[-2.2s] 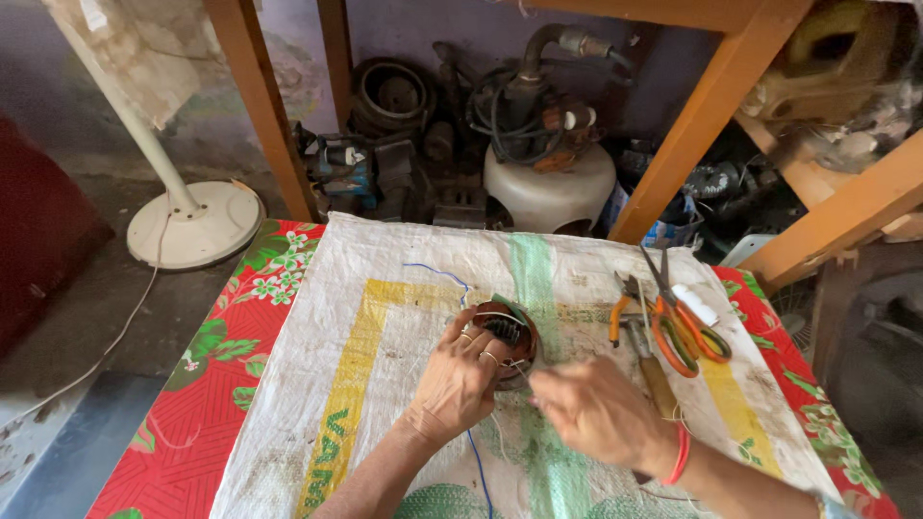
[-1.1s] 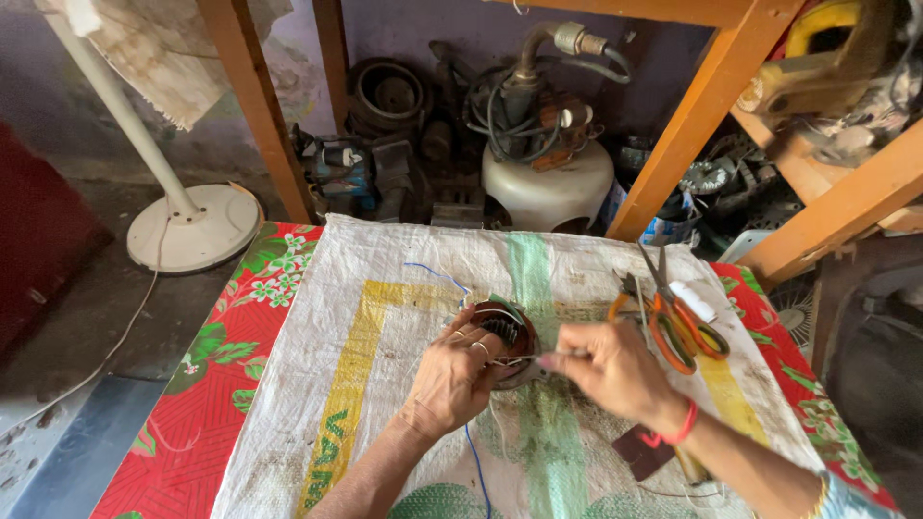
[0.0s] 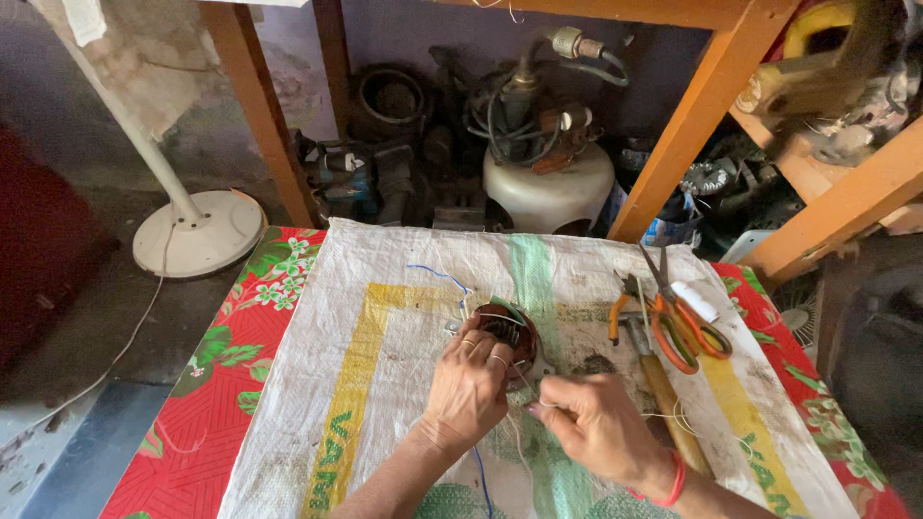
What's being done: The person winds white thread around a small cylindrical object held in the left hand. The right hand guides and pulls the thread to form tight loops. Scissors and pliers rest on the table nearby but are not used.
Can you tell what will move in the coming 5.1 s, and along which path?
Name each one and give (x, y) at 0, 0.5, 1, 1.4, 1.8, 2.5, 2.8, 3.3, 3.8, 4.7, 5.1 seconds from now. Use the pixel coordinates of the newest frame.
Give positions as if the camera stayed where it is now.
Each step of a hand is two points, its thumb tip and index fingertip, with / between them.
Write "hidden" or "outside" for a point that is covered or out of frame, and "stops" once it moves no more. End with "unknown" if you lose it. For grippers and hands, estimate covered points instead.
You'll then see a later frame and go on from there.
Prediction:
length of white thread: (525, 389) (529, 360) (528, 396) (509, 414) (504, 406) (507, 400) (508, 401) (509, 400) (509, 397) (635, 455) (660, 443)
right hand: (533, 405)/(564, 415) (543, 366)/(563, 368) (545, 435)/(552, 435) outside/(520, 494) (581, 343)/(581, 311) (547, 368)/(524, 346) (553, 364)/(526, 349) (540, 365)/(525, 344) (555, 362)/(524, 348) (701, 376)/(695, 366) (714, 415)/(703, 399)

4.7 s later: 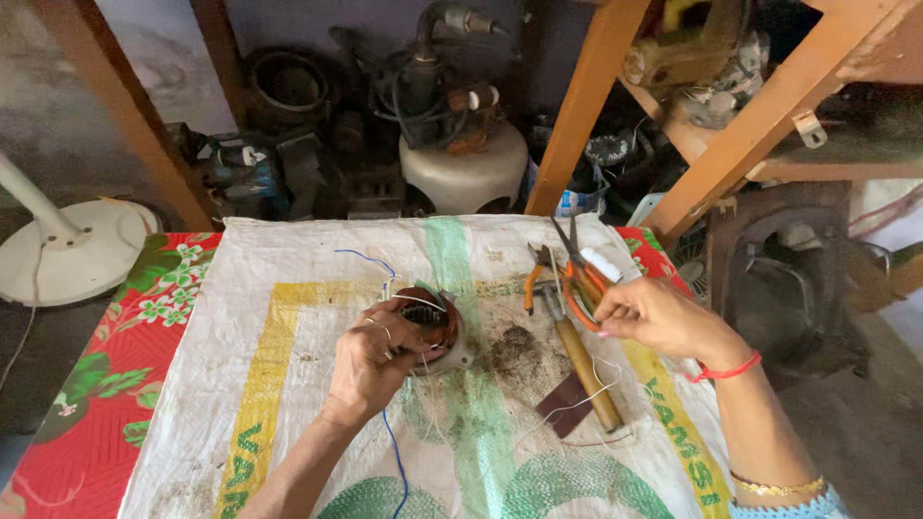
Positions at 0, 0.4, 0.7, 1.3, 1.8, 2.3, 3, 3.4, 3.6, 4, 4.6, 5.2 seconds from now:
copper-wound motor stator: (427, 327) (427, 326) (426, 329) (424, 325) (420, 327) (393, 314) (401, 320) stops
length of white thread: (555, 414) (580, 399) (579, 385) (541, 340) (528, 341) (509, 332) (393, 376) (397, 375) (396, 375) (397, 375) (400, 376) (404, 378)
thin wire lacing needle: (597, 443) (597, 443) (597, 443) (597, 443) (570, 443) (546, 365) (397, 351) stops
left hand: (416, 354)/(420, 344) (415, 354)/(420, 344) (415, 357)/(418, 347) (417, 357)/(420, 342) (409, 354)/(420, 345) (388, 330)/(377, 327) (395, 330)/(385, 324) (396, 331)/(385, 326) (396, 331)/(386, 325) (398, 333)/(388, 327) (400, 330)/(389, 326) (406, 332)/(391, 331)
right hand: (605, 332)/(600, 323) (622, 366)/(612, 353) (600, 354)/(600, 346) (562, 332)/(549, 306) (600, 451)/(595, 434) (571, 377)/(576, 367) (438, 346)/(447, 346) (432, 344)/(444, 343) stops

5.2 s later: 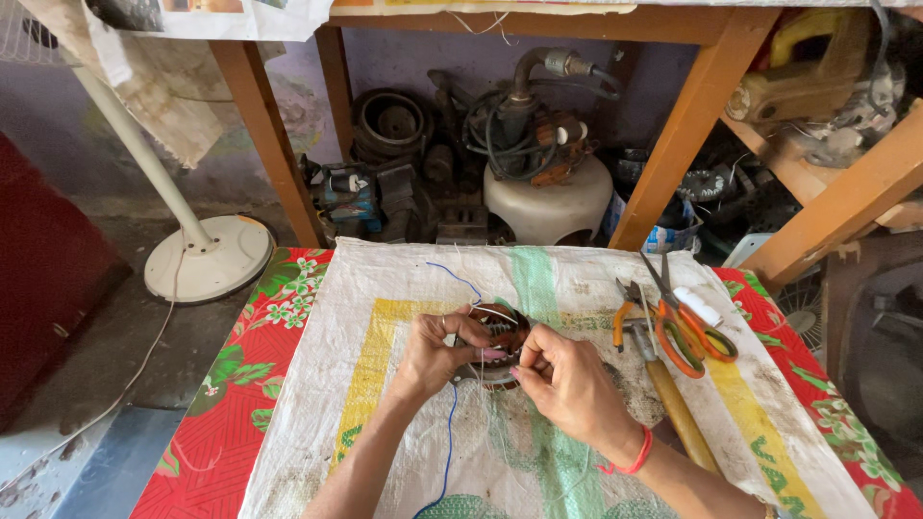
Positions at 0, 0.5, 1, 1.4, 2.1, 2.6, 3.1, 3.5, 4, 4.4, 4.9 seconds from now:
copper-wound motor stator: (495, 343) (512, 351) (512, 352) (509, 352) stops
length of white thread: (490, 399) (501, 414) stops
thin wire lacing needle: (505, 369) (512, 392) hidden hidden hidden hidden hidden hidden hidden hidden hidden
left hand: (495, 355)/(481, 352) (502, 385)/(505, 377) (498, 386)/(507, 374) stops
right hand: (516, 371)/(532, 370) (523, 400)/(532, 396) (517, 433)/(523, 402) (520, 429)/(521, 403) (514, 453)/(517, 401) (525, 447)/(513, 401) (518, 446)/(517, 404) (524, 443)/(515, 401) (519, 430)/(516, 403) (547, 403)/(543, 369) (540, 350)/(523, 344)

